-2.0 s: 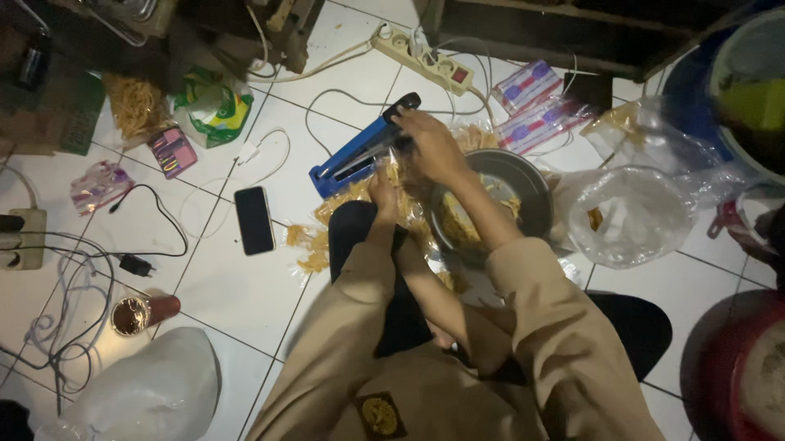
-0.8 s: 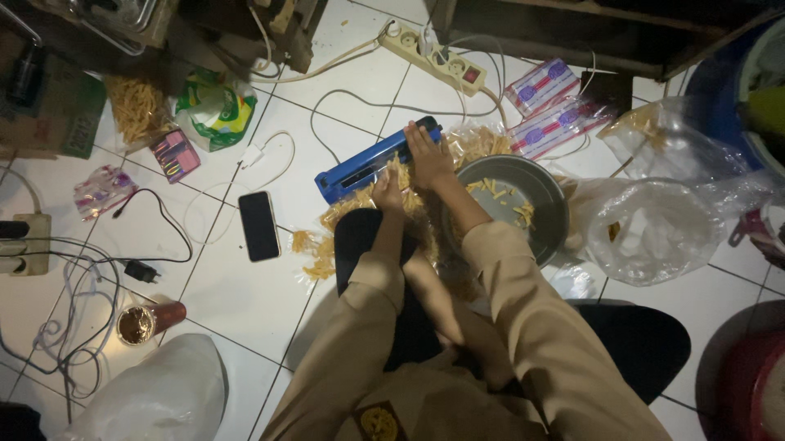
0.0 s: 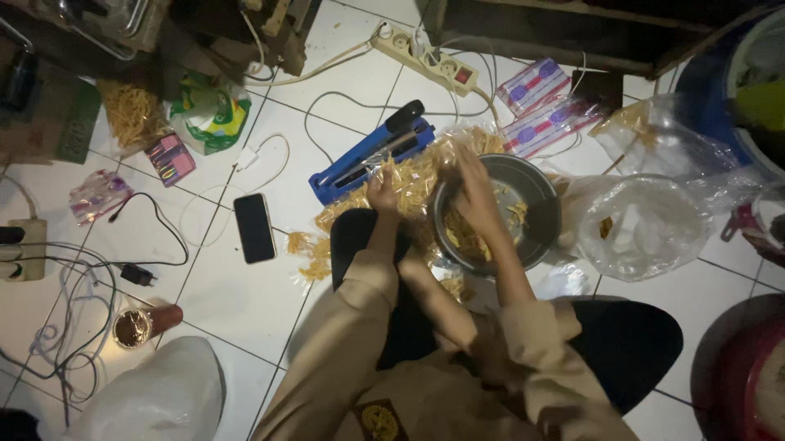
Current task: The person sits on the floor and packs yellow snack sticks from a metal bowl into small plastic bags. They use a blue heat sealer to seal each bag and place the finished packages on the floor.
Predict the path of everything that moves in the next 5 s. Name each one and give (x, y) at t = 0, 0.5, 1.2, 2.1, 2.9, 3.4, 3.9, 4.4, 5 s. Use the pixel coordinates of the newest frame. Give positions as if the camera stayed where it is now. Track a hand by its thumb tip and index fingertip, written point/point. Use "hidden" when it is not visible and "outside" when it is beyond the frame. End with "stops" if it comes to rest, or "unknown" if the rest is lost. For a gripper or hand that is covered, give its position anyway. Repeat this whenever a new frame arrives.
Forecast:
small clear packet of yellow snack sticks: (395, 179) (412, 174) (425, 165) hidden hidden hidden hidden hidden hidden
small clear plastic bag: hidden hidden hidden hidden hidden hidden hidden (532, 275) (562, 274)
left hand: (389, 163)/(384, 170) (418, 171)/(408, 165) (441, 174)/(445, 157) (435, 262)/(423, 201) (447, 253)/(438, 221) (433, 235)/(428, 214) stops
right hand: (457, 195)/(448, 145) (525, 305)/(515, 266) (549, 316)/(540, 281) (507, 337)/(496, 315) (555, 284)/(572, 264) (568, 271)/(569, 267) (521, 254)/(525, 257) (538, 263)/(547, 265) (574, 266)/(573, 259)

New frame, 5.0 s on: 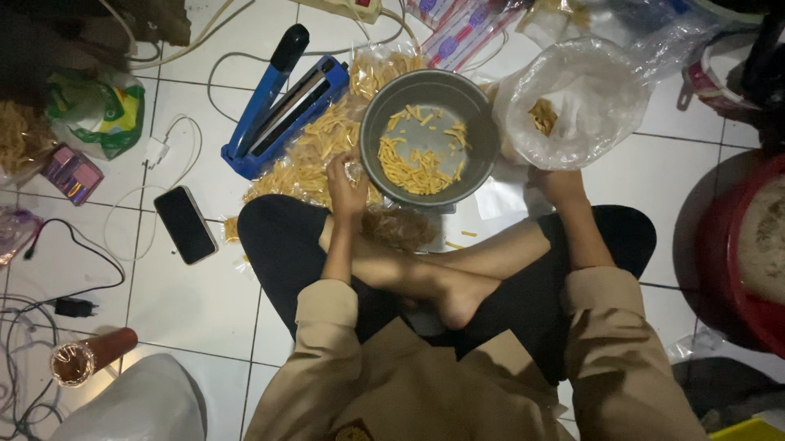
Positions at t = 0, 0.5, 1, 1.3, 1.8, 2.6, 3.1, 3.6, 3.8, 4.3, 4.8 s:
small clear plastic bag: (520, 187) (510, 208) (452, 236) (434, 231) (431, 228) (421, 212) (420, 219) (378, 175) (374, 171) (372, 173) (380, 181)
left hand: (367, 176)/(353, 154) (388, 183)/(379, 170) (405, 193)/(430, 173) (407, 201)/(408, 179) (441, 232)/(422, 199) (409, 210)/(405, 182) (400, 180)/(412, 157) (356, 154)/(366, 151) (353, 151)/(364, 146) (356, 156)/(368, 155) (363, 158)/(384, 132)
right hand: (529, 175)/(528, 168) (528, 201)/(525, 199) (478, 222)/(469, 219) (457, 239)/(458, 222) (443, 246)/(445, 224) (436, 240)/(420, 203) (418, 260)/(414, 210) (426, 156)/(429, 137) (407, 175)/(402, 148) (393, 191)/(395, 188) (391, 208)/(377, 172)

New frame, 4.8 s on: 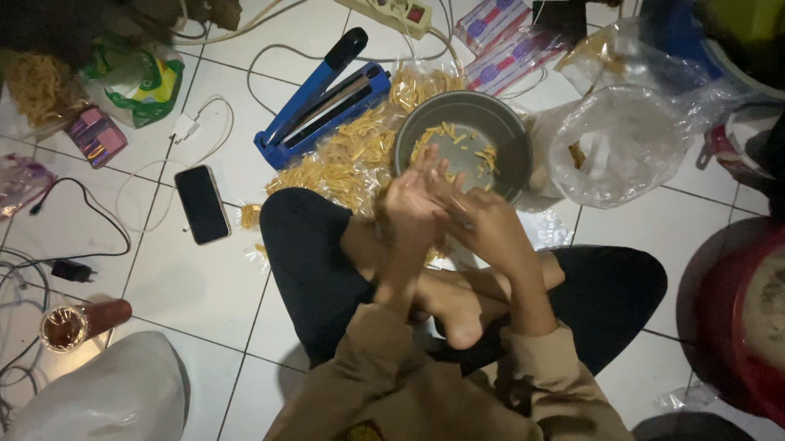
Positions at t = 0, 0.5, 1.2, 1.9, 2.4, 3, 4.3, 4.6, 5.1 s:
small clear plastic bag: (427, 192) (441, 178) (430, 170) (456, 168) (443, 164) (437, 162) (442, 164) (436, 164) (432, 161)
left hand: (410, 167)/(433, 146) (418, 149)/(432, 150) (417, 169)/(422, 154) (442, 172)/(446, 153) (436, 170)/(439, 149) (429, 169)/(435, 145) (422, 149)/(444, 151) (416, 149)/(435, 141) (411, 148)/(428, 136)
right hand: (439, 220)/(433, 183) (447, 220)/(453, 203) (443, 185)/(445, 175) (477, 152)/(478, 143) (468, 182)/(468, 173) (484, 173)/(481, 161) (469, 164)/(467, 146) (485, 160)/(493, 148) (485, 158)/(483, 142)

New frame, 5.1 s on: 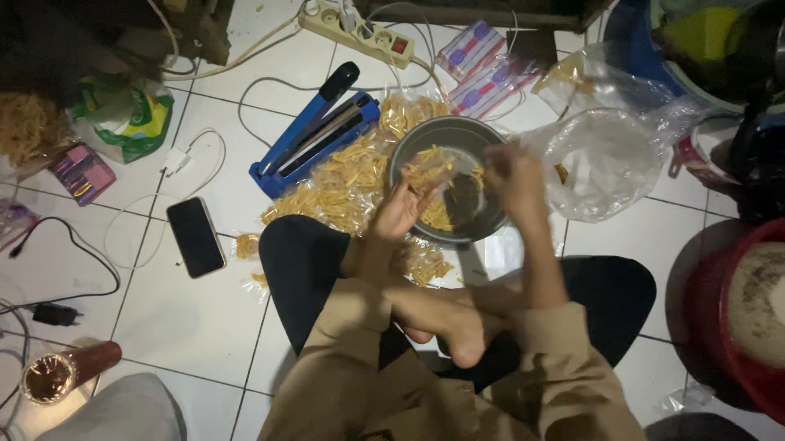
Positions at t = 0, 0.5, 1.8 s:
right hand: (476, 173)/(474, 159) (439, 197)/(441, 187) (473, 172)/(472, 158)

